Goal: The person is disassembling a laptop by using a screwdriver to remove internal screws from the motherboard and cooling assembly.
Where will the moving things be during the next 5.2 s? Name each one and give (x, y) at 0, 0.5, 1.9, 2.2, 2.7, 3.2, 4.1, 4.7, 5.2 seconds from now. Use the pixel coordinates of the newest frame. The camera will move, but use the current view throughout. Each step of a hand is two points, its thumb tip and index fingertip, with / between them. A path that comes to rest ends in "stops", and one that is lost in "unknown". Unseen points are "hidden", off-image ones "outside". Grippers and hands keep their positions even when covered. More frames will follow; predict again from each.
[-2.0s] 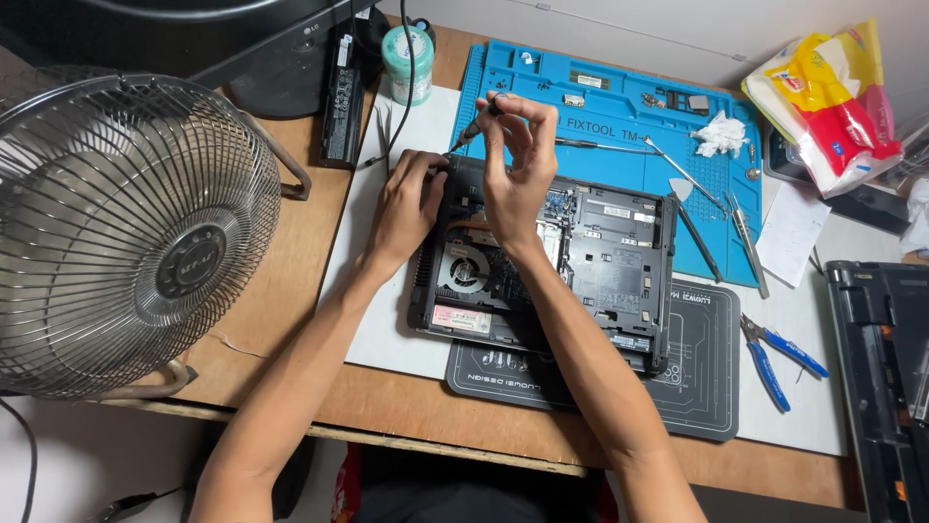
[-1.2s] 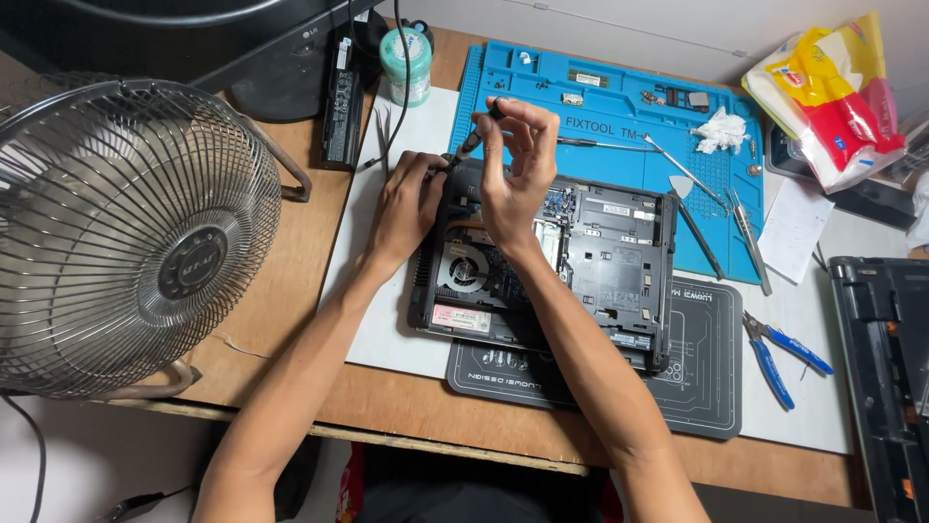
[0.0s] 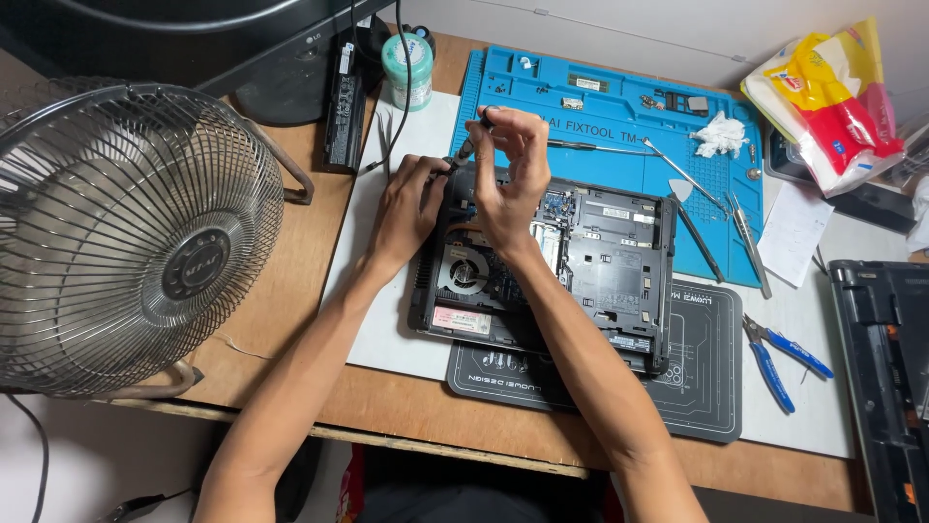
black and silver precision screwdriver: (470, 142) (461, 145) (497, 127) (491, 126) (476, 132) (473, 133) (460, 140) stops
right hand: (482, 128)/(493, 113) (470, 132)/(480, 118) (510, 115)/(535, 89) (497, 117)/(521, 98) (483, 119)/(504, 97) (480, 120)/(502, 95) (465, 132)/(477, 110) stops

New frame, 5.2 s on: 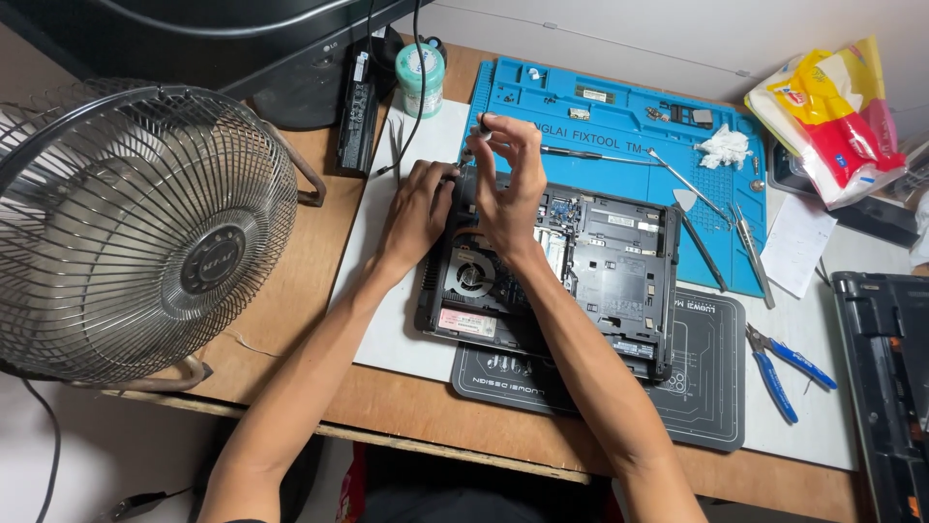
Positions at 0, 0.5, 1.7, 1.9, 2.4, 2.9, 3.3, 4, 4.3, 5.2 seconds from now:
black and silver precision screwdriver: (472, 148) (471, 145) (492, 143) (514, 124) (583, 139) (545, 152) (538, 149) (516, 149) (542, 148) (540, 153)
left hand: (448, 185)/(456, 174) (449, 183)/(455, 168) (448, 182)/(458, 172) (447, 183)/(458, 170) (453, 184)/(466, 176) (456, 185)/(467, 175) (454, 183)/(467, 174) (464, 192)/(466, 191) (457, 183)/(442, 186) (465, 189)/(450, 191)
right hand: (479, 140)/(490, 118) (473, 142)/(486, 121) (502, 128)/(520, 102) (522, 111)/(547, 91) (604, 126)/(633, 108) (558, 143)/(577, 127) (547, 138)/(564, 119) (542, 134)/(573, 121) (553, 136)/(579, 128) (542, 135)/(570, 125)

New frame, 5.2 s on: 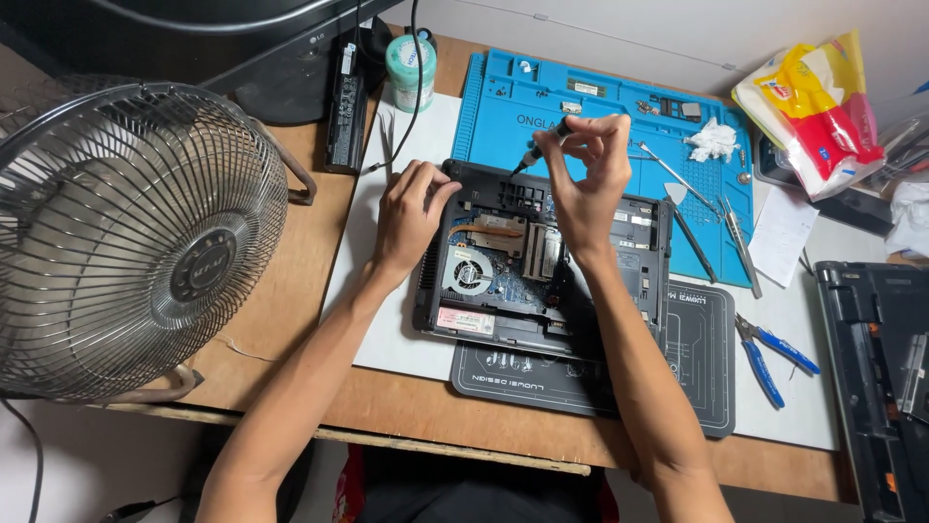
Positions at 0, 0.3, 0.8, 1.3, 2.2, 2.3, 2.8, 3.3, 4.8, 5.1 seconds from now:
black and silver precision screwdriver: (540, 150) (537, 146) (539, 146) (532, 146) (533, 142) (534, 144) (538, 144) (522, 153) (525, 151) (503, 163)
right hand: (541, 132)/(571, 121) (536, 135)/(556, 121) (536, 132)/(561, 121) (527, 136)/(554, 120) (536, 129)/(553, 110) (539, 127)/(560, 109) (544, 127)/(558, 120) (511, 143)/(524, 133) (526, 137)/(544, 128) (491, 162)/(502, 156)

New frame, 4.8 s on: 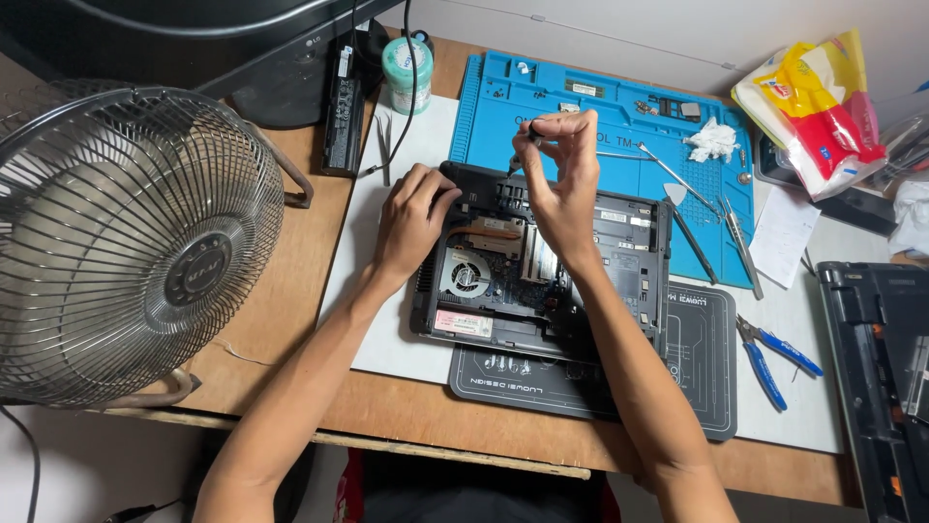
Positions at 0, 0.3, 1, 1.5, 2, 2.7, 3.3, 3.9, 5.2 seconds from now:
black and silver precision screwdriver: (521, 153) (499, 165) (531, 142) (529, 147) (535, 148) (529, 139) (516, 141) (617, 152) (618, 210)
left hand: (459, 190)/(450, 193) (458, 191)/(450, 192) (459, 190)/(449, 195) (456, 192)/(451, 190) (461, 191)/(453, 196) (463, 194)/(451, 194) (459, 191)/(463, 184) (459, 189)/(459, 187) (531, 116)/(530, 106)
right hand: (522, 138)/(540, 129) (487, 164)/(498, 158) (537, 130)/(551, 110) (530, 131)/(554, 117) (539, 130)/(563, 119) (510, 145)/(543, 115) (527, 136)/(560, 103) (633, 133)/(676, 93) (652, 195)/(635, 189)

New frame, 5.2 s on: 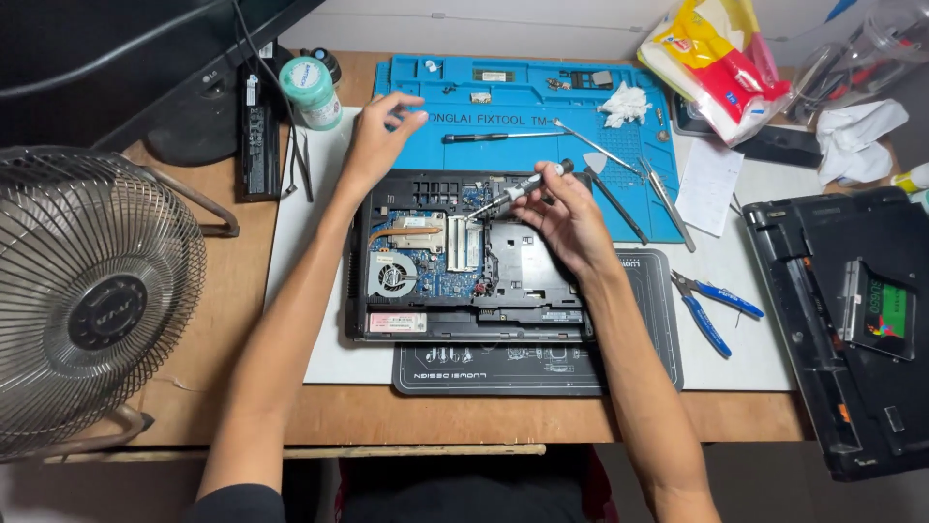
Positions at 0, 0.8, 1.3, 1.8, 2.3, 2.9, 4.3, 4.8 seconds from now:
black and silver precision screwdriver: (520, 190) (503, 179) (413, 187) (404, 187) (415, 177) (410, 180) (401, 177) (399, 176)
left hand: (422, 113)/(425, 103) (382, 196)/(383, 173) (378, 196)/(382, 173) stops
right hand: (545, 170)/(534, 167) (512, 178)/(513, 159) (425, 189)/(435, 167) (416, 185)/(420, 161) (425, 177)/(434, 150) (401, 179)/(420, 161) (400, 173)/(411, 163) (399, 170)/(412, 155)

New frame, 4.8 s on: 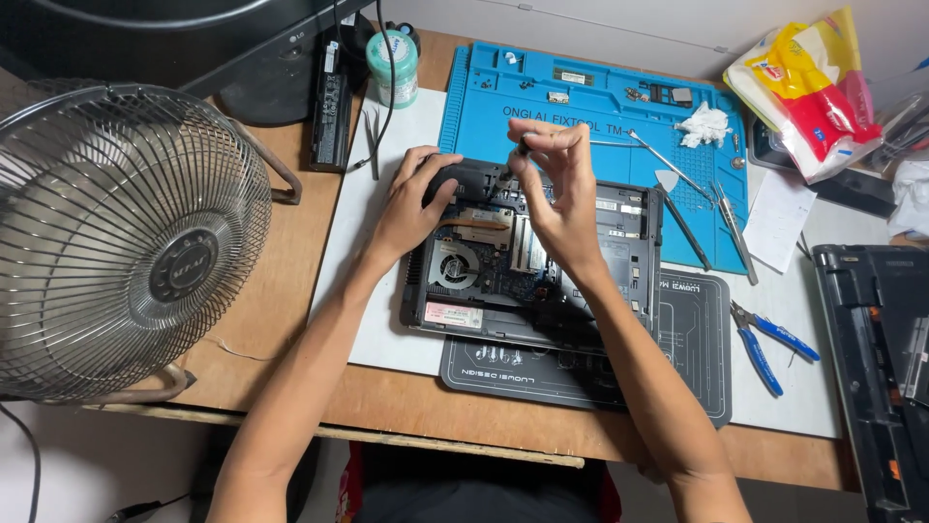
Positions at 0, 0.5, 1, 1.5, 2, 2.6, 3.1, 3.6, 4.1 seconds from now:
right hand: (510, 161)/(528, 148) (493, 177)/(522, 156) (509, 169)/(525, 158) (497, 173)/(516, 161) (499, 174)/(512, 161) (508, 172)/(529, 156) (512, 171)/(525, 155) (496, 181)/(511, 165) (497, 179)/(515, 162)

